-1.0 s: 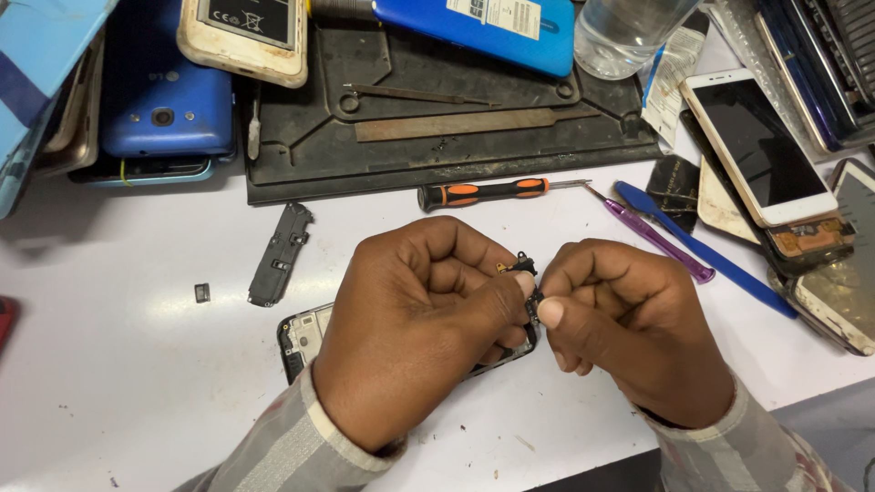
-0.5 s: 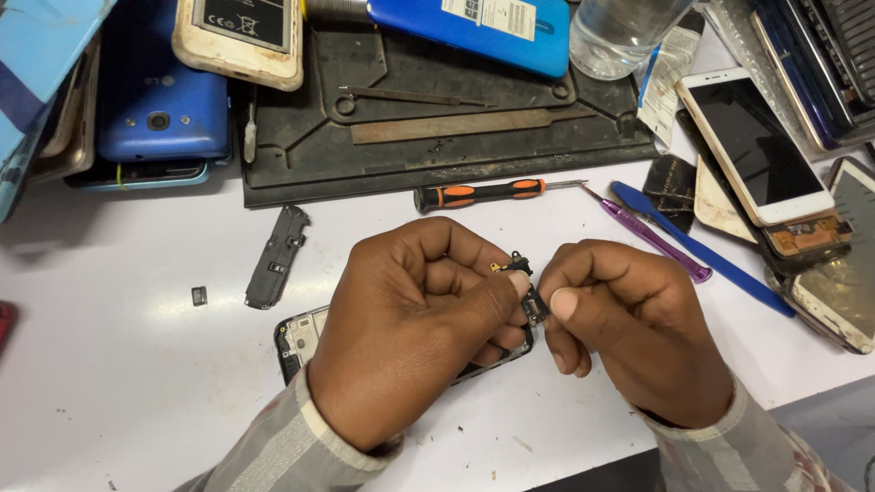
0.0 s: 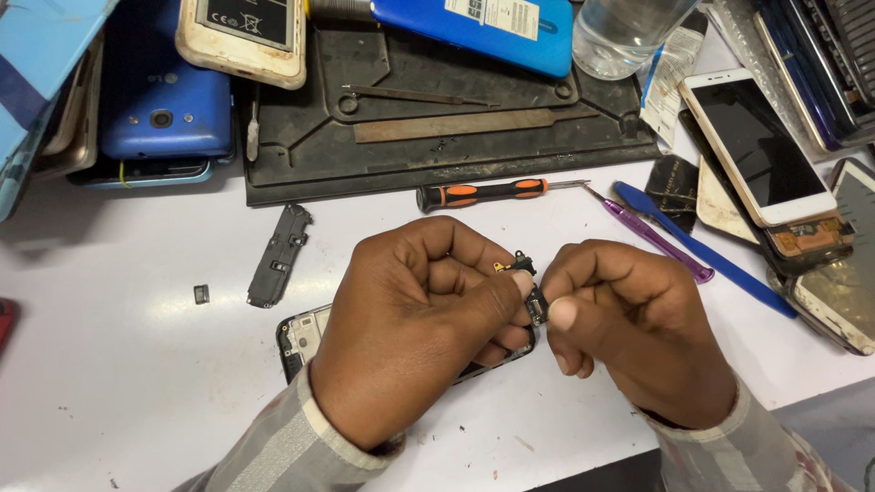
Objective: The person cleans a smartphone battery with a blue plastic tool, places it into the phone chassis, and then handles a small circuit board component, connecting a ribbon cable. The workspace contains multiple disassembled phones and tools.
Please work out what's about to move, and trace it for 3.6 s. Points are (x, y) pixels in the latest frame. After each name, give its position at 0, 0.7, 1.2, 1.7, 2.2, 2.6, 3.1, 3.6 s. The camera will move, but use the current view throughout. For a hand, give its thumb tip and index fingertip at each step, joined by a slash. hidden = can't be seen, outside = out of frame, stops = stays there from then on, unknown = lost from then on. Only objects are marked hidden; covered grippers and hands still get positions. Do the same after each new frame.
left hand: (522, 282)/(512, 282) (522, 279)/(513, 281) (523, 278)/(516, 279) (523, 281)/(516, 281) (523, 284)/(516, 281) (527, 305)/(529, 258) (523, 304)/(527, 261) (517, 295)/(520, 252)
right hand: (565, 304)/(551, 307) (564, 309)/(553, 309) (569, 303)/(551, 308) (571, 299)/(554, 309) (563, 301)/(552, 310) (555, 301)/(551, 307) (555, 314)/(548, 309) (564, 300)/(553, 286)

